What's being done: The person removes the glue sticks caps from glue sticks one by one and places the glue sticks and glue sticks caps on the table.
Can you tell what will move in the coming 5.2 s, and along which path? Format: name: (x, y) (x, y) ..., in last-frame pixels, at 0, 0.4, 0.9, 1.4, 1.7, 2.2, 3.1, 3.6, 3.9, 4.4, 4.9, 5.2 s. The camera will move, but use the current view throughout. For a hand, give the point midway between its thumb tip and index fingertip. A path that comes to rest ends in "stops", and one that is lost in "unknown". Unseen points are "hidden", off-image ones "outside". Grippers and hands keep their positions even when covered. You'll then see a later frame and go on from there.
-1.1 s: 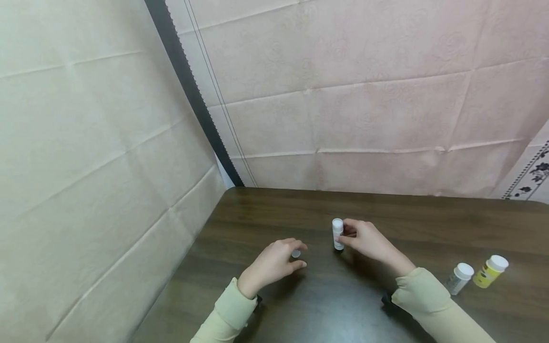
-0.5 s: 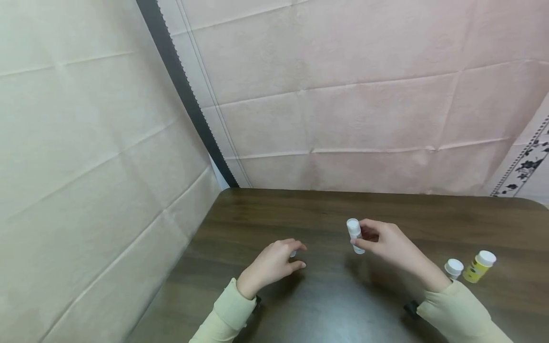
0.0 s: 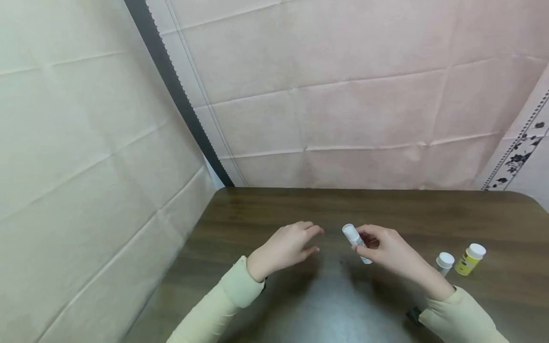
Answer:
white glue stick: (359, 246) (358, 252) (355, 255) (352, 257) (349, 260) (343, 264) (362, 268) (377, 265) (382, 262) (417, 254) (459, 255) (472, 263)
translucent glue stick cap: (349, 231) (345, 236) hidden hidden hidden hidden (303, 250) (283, 250) (275, 263) (274, 273) stops
left hand: (318, 243) (337, 234) (339, 235) (336, 239) (329, 251) (319, 260) (303, 256) (281, 259) (274, 267) (273, 276) stops
right hand: (348, 243) (346, 247) (345, 254) (341, 257) (338, 261) (333, 267) (351, 267) (366, 265) (373, 262) (410, 253) (454, 254) (467, 264)

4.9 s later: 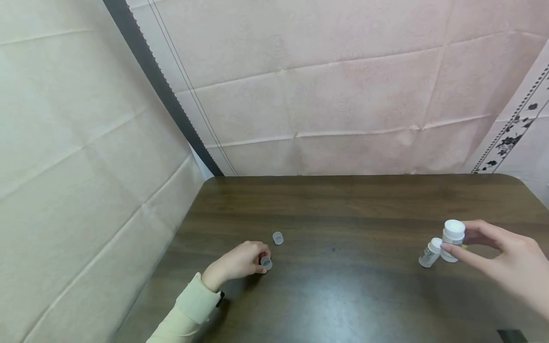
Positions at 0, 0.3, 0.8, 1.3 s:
white glue stick: (451, 241) (464, 248) (468, 269) (463, 273)
right hand: (446, 240) (458, 250) (462, 269) (456, 274)

